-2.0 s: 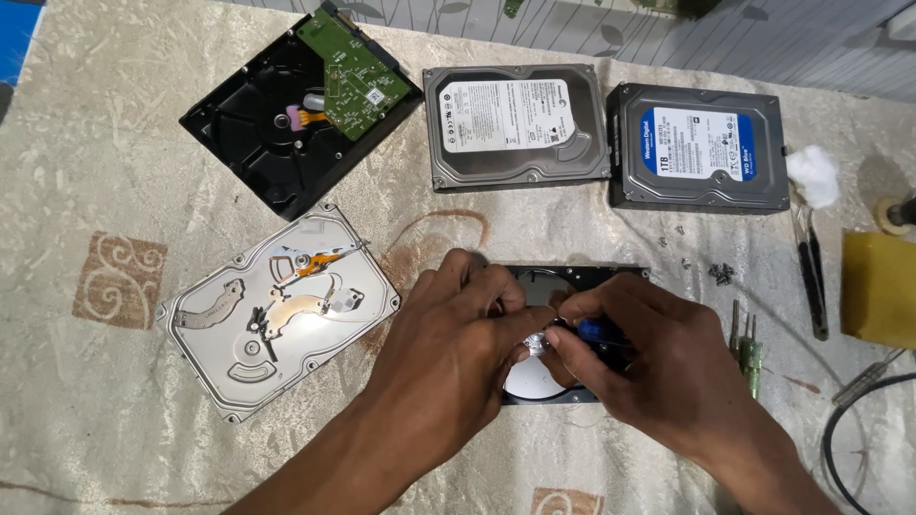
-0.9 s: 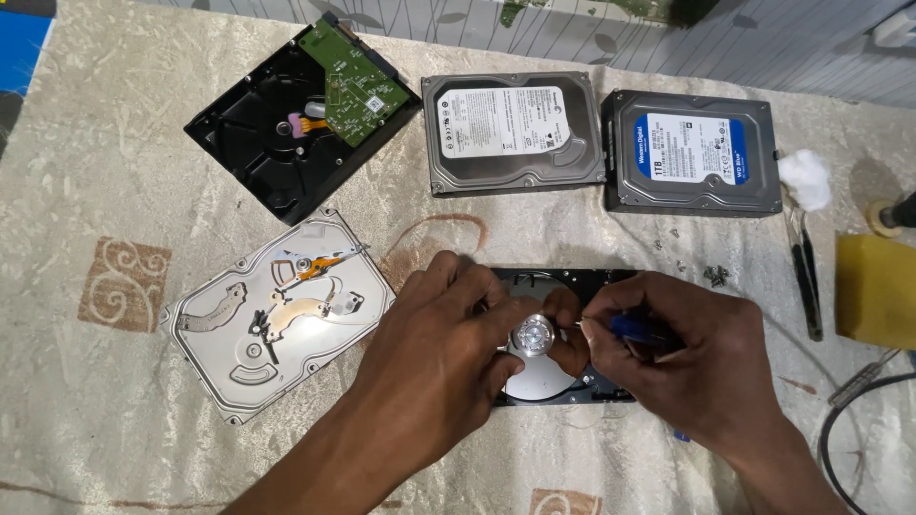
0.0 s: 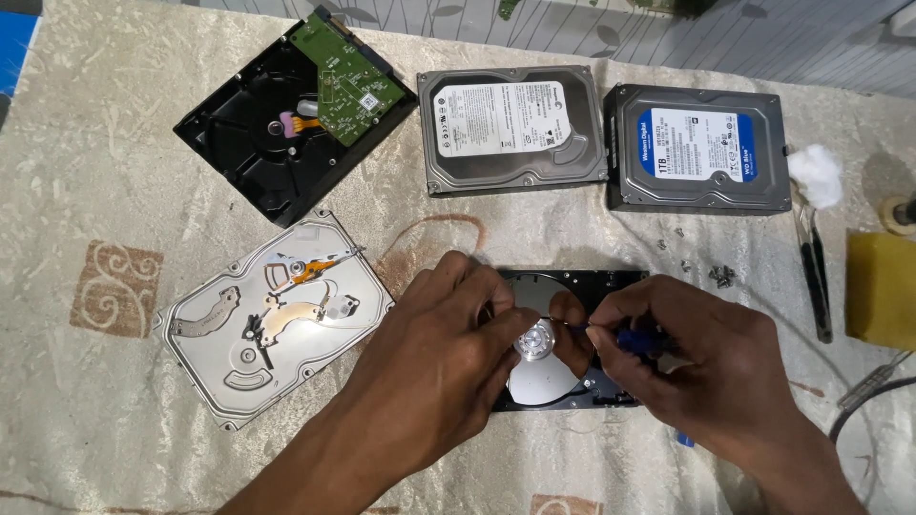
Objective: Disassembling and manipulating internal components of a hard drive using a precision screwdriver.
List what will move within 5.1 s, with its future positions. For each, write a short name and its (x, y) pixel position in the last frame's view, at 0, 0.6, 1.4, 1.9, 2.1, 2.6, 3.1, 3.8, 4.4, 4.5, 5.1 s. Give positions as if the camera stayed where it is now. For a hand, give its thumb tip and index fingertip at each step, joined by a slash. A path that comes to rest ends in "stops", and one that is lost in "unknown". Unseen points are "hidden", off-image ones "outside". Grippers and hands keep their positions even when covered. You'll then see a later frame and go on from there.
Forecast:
dark blue-handled precision screwdriver: (638, 340) (623, 348) (638, 368) stops
left hand: (512, 349)/(532, 321) (524, 358)/(544, 320) (532, 359)/(537, 321) (531, 348)/(522, 317) (528, 348)/(524, 314) (511, 345)/(520, 310) (503, 352)/(517, 314) (508, 350)/(515, 317) (510, 346)/(515, 324) (506, 347)/(514, 323) (509, 350)/(511, 339)
right hand: (597, 335)/(607, 327) (594, 345)/(587, 324) (610, 367)/(612, 347) (611, 370)/(615, 346) (611, 368)/(613, 343) (614, 370)/(610, 340) (613, 368)/(615, 343) stops

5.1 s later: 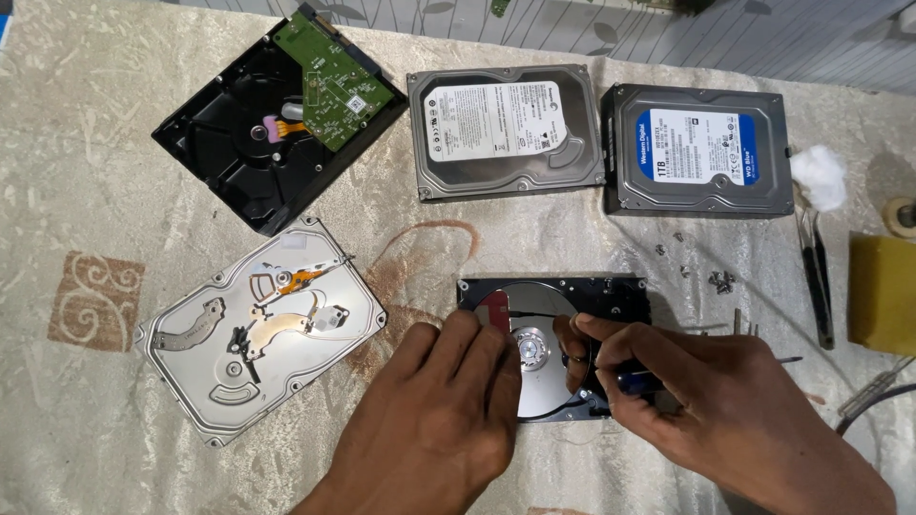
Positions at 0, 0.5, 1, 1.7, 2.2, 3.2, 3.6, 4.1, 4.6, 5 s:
dark blue-handled precision screwdriver: (637, 382) (637, 383) (639, 382) (596, 396) (655, 366) (654, 381) (632, 391) (622, 410) (622, 498) (648, 494)
tiny silver screw: hidden hidden hidden (547, 375) hidden hidden (585, 363) (578, 395) (568, 440) (571, 442)
left hand: (502, 364)/(505, 352) (502, 364)/(505, 350) (504, 372)/(509, 344) (504, 368)/(544, 329) (471, 385)/(514, 291) (493, 429)/(497, 339) (494, 440)/(483, 354) (490, 437)/(479, 354) (571, 444)/(568, 433) (569, 446)/(567, 441)
right hand: (613, 374)/(614, 359) (611, 385)/(612, 351) (610, 386)/(617, 354) (567, 404)/(560, 362) (631, 378)/(626, 342) (622, 383)/(626, 357) (599, 392)/(602, 366) (593, 391)/(592, 380) (574, 451)/(589, 441) (567, 463)/(585, 438)

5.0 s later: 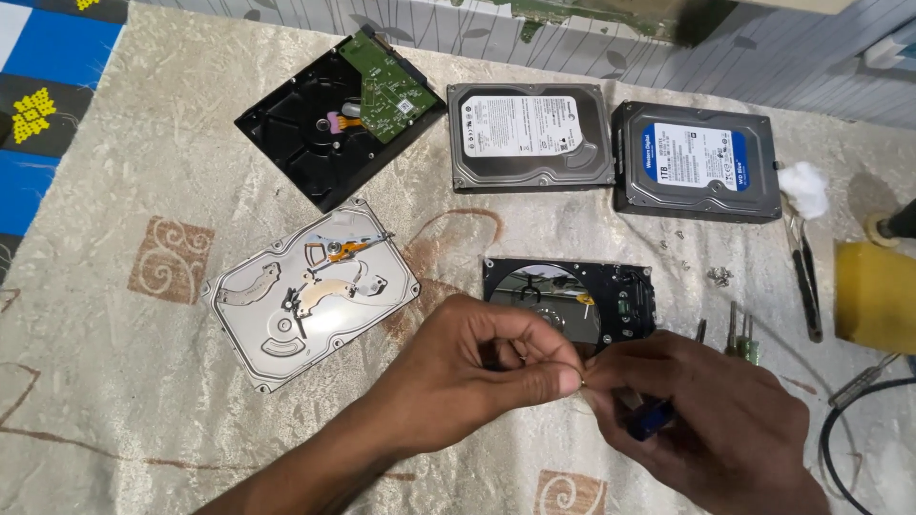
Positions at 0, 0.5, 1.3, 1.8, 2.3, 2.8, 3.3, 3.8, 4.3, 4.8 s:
dark blue-handled precision screwdriver: (648, 418) (656, 384) (593, 360) (586, 360) (578, 366) (578, 364) (655, 337) (668, 340) (635, 346) (633, 350)
tiny silver screw: (582, 379) (584, 356) (545, 334) (543, 333) hidden hidden hidden hidden hidden hidden
left hand: (581, 383)/(579, 381) (530, 326)/(548, 309) (499, 370)/(526, 316) (495, 356)/(522, 320) (498, 364)/(513, 330) (497, 367)/(507, 335) (493, 379)/(522, 317) (507, 366)/(516, 324) (527, 326)/(520, 323) (511, 334)/(519, 326)
right hand: (578, 398)/(595, 372) (591, 362)/(605, 348) (556, 359)/(564, 326) (553, 353)/(552, 324) (572, 344)/(546, 318) (579, 341)/(541, 319) (622, 327)/(609, 311) (675, 347)/(698, 327) (634, 353)/(642, 333) (638, 368)/(640, 333)

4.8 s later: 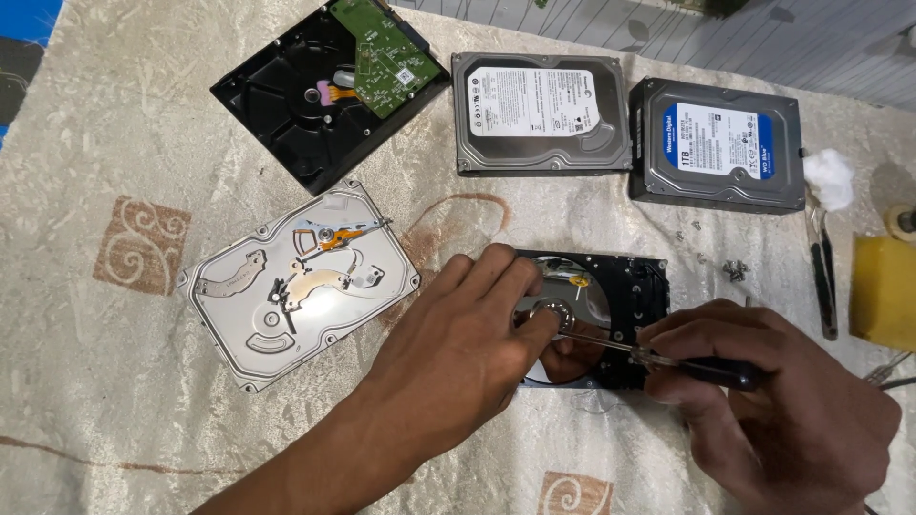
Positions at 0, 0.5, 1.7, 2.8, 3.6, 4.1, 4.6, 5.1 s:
dark blue-handled precision screwdriver: (661, 359) (659, 360) (641, 360) (615, 336) (658, 342) (623, 311) (614, 333) (621, 341)
left hand: (520, 332)/(529, 324) (521, 328)/(531, 320) (529, 333)/(532, 319) (556, 336)/(536, 320) (554, 339)/(534, 322) (563, 344)/(535, 321) (558, 355)/(532, 332) (552, 349)/(524, 339)
right hand: (668, 380)/(669, 340) (662, 375)/(665, 347) (639, 378)/(634, 364) (595, 352)/(622, 322) (643, 368)/(665, 295) (588, 334)/(668, 275) (597, 372)/(633, 253) (638, 374)/(622, 311)

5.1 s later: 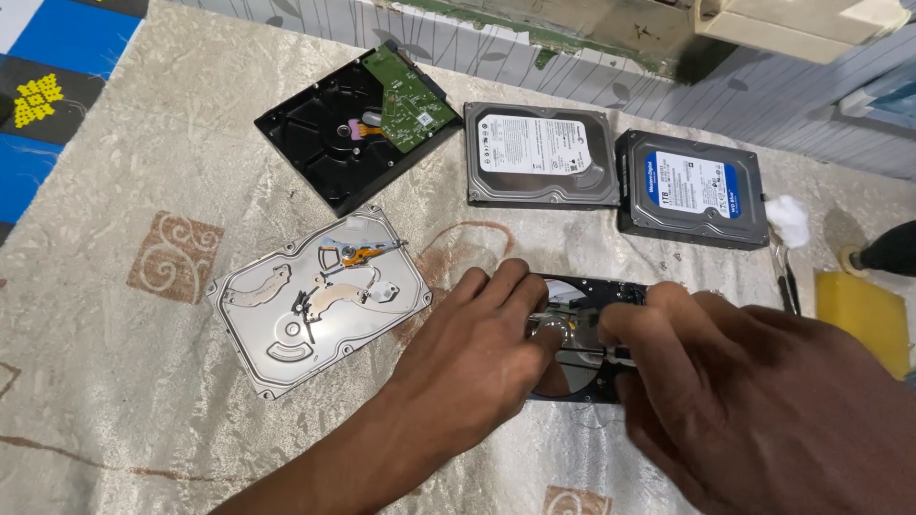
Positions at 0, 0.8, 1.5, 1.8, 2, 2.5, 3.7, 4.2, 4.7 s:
dark blue-handled precision screwdriver: (615, 352) (597, 359) (611, 365) (616, 357) (758, 335) (798, 324) (651, 330) (644, 321) (637, 330)
left hand: (553, 361)/(526, 354) (542, 371)/(523, 350) (547, 358)/(526, 349) (564, 399)/(529, 370) (539, 344)/(567, 329) (538, 347)/(542, 298) (548, 361)/(571, 311) (559, 362)/(549, 312) (555, 361)/(550, 311)
right hand: (631, 382)/(616, 324) (589, 488)/(633, 359) (620, 386)/(679, 388) (607, 387)/(681, 400) (753, 375)/(790, 340) (783, 343)/(805, 301) (646, 346)/(641, 318) (634, 336)/(638, 310) (629, 346)/(624, 321)

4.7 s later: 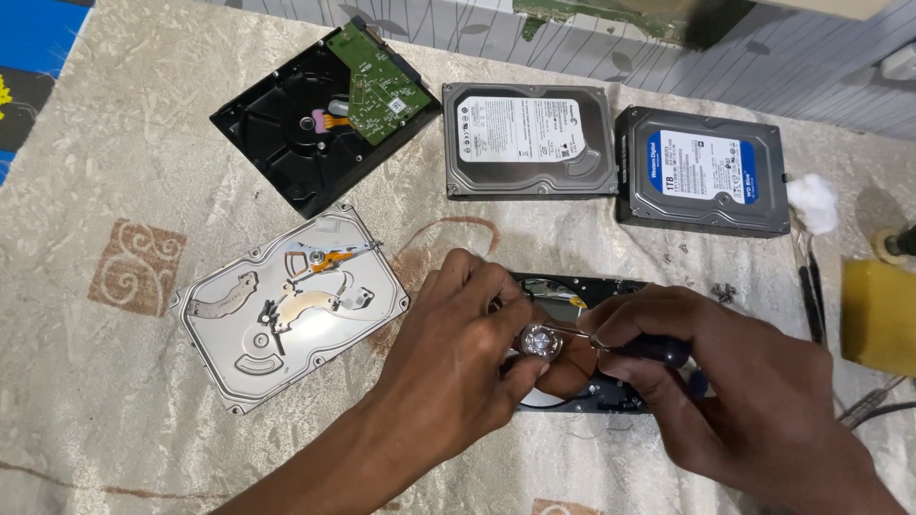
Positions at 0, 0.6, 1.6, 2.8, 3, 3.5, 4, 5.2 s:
dark blue-handled precision screwdriver: (623, 345) (626, 342) (626, 335) (864, 284) (903, 297) (883, 306) (869, 299) hidden
left hand: (542, 367)/(537, 313) (540, 367)/(554, 321) (550, 365)/(566, 320) (603, 358)/(546, 304) (613, 334)/(621, 293) (711, 280)/(693, 279) (699, 278)/(701, 286) (593, 380)/(583, 376)
right hand: (613, 363)/(610, 333) (625, 362)/(615, 324) (620, 337)/(631, 318) (845, 271)/(888, 263) (890, 287)/outside (856, 289)/(910, 283) (842, 279)/(903, 279) (788, 506)/(776, 451)

